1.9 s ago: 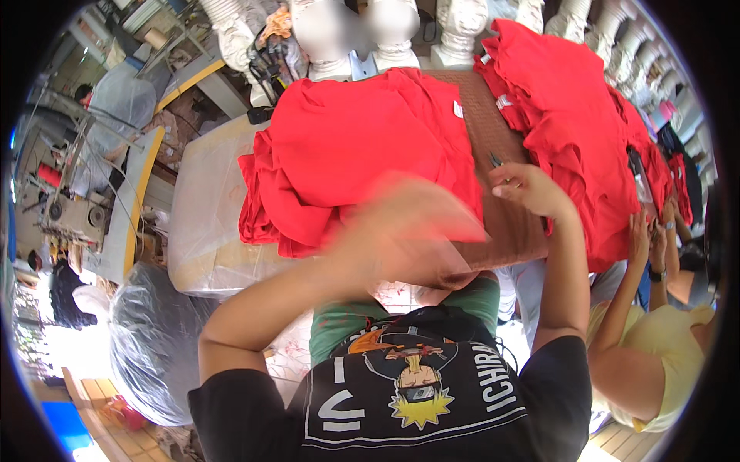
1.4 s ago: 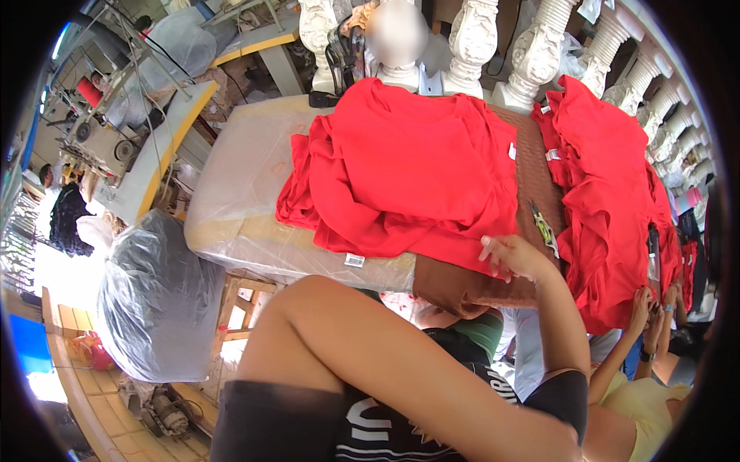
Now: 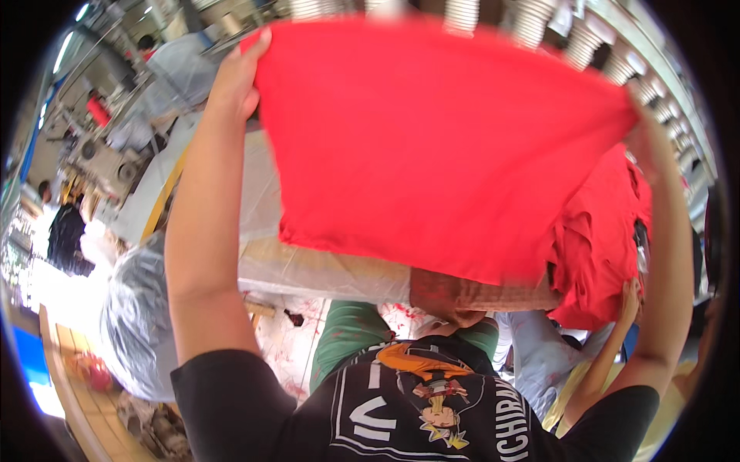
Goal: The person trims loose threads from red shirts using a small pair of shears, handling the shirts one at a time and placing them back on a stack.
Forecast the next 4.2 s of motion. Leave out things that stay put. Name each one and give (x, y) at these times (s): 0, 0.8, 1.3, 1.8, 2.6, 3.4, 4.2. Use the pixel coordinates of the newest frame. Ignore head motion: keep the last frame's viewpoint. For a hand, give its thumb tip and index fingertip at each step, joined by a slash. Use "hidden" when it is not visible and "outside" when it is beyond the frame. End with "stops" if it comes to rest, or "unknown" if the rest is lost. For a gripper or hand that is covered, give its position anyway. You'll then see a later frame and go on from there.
red shirt: (422, 144) (394, 203) (400, 192) (317, 168) (240, 205) (247, 198) (247, 198)
red shirt with small logo patch: hidden hidden hidden hidden (369, 195) (407, 189) (405, 213)
left hand: (271, 40)/(275, 38) (287, 237)/(285, 240) (266, 219)/(269, 219) (107, 185)/(112, 159) (246, 281)/(242, 269) (358, 205)/(351, 180) (288, 219)/(297, 230)
right hand: (627, 90)/(609, 92) (516, 250)/(526, 259) (530, 213)/(527, 210) (601, 67)/(581, 52) (375, 161)/(373, 153) (461, 217)/(463, 202) (532, 221)/(532, 223)

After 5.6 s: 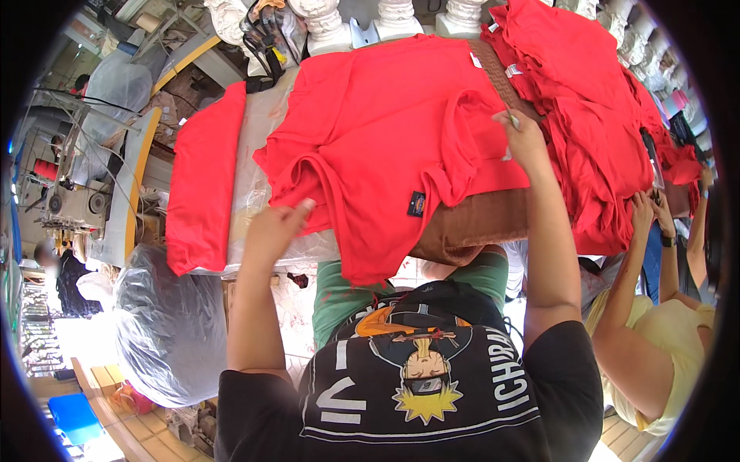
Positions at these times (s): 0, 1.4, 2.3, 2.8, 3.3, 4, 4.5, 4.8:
small green-handled thread shears: (513, 119) hidden (552, 168) (543, 181) (480, 205) (451, 206) (485, 203) (450, 215)
red shirt with small logo patch: (384, 162) (373, 101) (398, 159) (375, 166) (369, 167) (361, 162) (362, 171) (362, 174)

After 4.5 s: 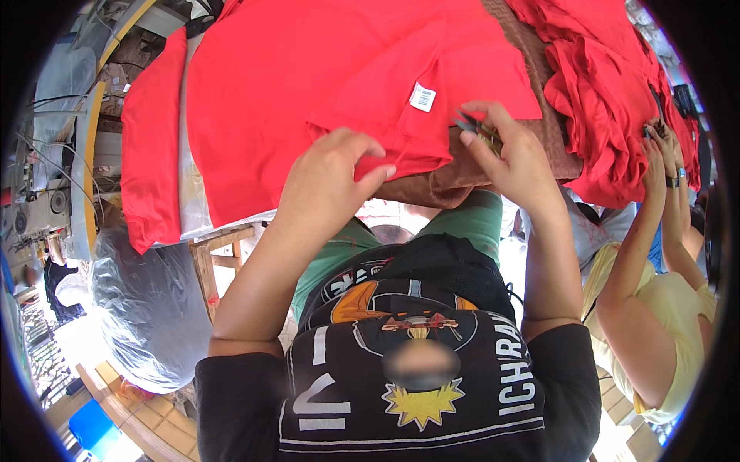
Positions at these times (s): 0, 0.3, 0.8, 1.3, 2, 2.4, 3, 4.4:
small green-handled thread shears: (484, 134) (437, 148) (439, 145) (432, 146) (466, 126) (431, 131) (425, 136) (475, 130)
left hand: (382, 171)/(373, 155) (405, 155)/(402, 134) (398, 135)/(394, 130) (397, 127)/(392, 125) (377, 179)/(375, 173) (394, 137)/(394, 122) (385, 115)/(381, 116) (345, 109)/(349, 93)
right hand: (463, 140)/(470, 122) (426, 154)/(425, 138) (430, 152)/(430, 143) (421, 155)/(423, 140) (445, 133)/(446, 114) (417, 138)/(417, 128) (416, 140)/(415, 129) (448, 128)/(447, 122)

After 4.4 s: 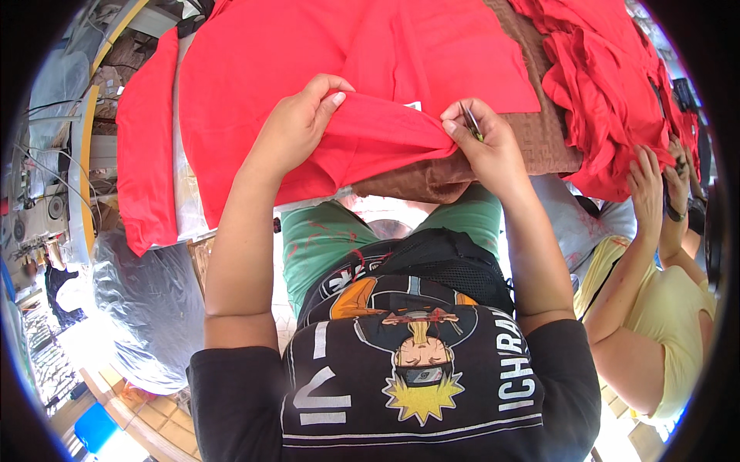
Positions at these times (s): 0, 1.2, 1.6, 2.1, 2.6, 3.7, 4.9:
small green-handled thread shears: (472, 125) (458, 123) (430, 128) (427, 136) (426, 135) (427, 136) (419, 139)
left hand: (339, 105)/(343, 89) (394, 120)/(398, 107) (394, 113)/(392, 106) stops
right hand: (445, 122)/(444, 117) (443, 122)/(448, 110) (426, 135)/(427, 121) (425, 140)/(423, 127) (423, 140)/(422, 127) (426, 142)/(426, 131) (418, 143)/(419, 132)

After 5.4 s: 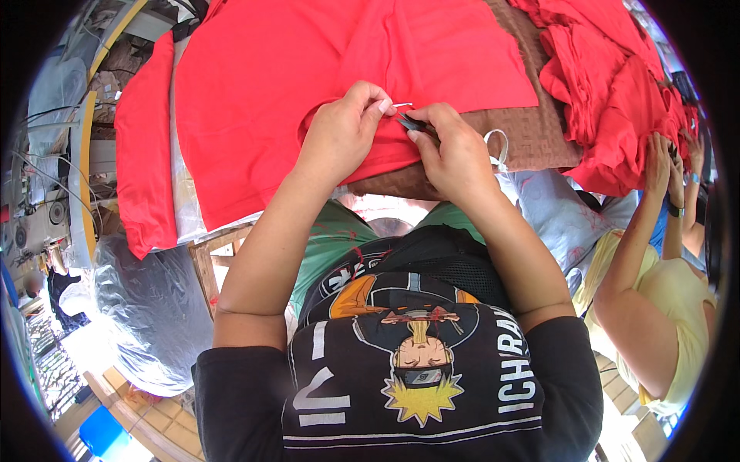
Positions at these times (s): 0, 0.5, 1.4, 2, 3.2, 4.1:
small green-handled thread shears: (417, 126) (489, 78) (559, 62) hidden (315, 130) (309, 157)
red shirt with small logo patch: (317, 90) (298, 99) (334, 74) (315, 88) (305, 90) (304, 96)
left hand: (383, 103)/(380, 104) (251, 201)/(299, 173) (295, 173)/(297, 120) (217, 157)/(214, 143) (294, 231)/(289, 215) (276, 184)/(284, 176)
right hand: (416, 133)/(417, 120) (485, 83)/(483, 63) (531, 59)/(523, 45) (502, 50)/(509, 36) (311, 139)/(303, 128) (314, 164)/(302, 152)

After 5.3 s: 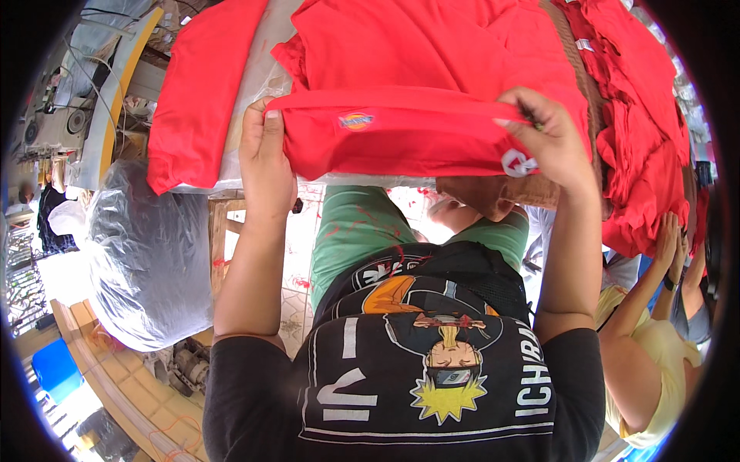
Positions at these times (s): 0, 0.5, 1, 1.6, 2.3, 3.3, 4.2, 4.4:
small green-handled thread shears: (528, 114) (538, 81) (422, 118) (407, 131) (397, 133) (496, 88) (475, 103) (480, 103)
left hand: (272, 108)/(284, 98) (318, 105)/(308, 91) (372, 145)/(365, 131) (360, 133)/(358, 130) (360, 133)/(361, 129) (318, 146)/(327, 130) (299, 186)/(296, 180) (355, 238)/(349, 207)
right hand: (496, 119)/(496, 112) (501, 81)/(529, 62) (409, 126)/(414, 106) (403, 139)/(399, 123) (399, 141)/(395, 128) (478, 93)/(483, 72) (463, 105)/(468, 87) (468, 106)/(473, 88)

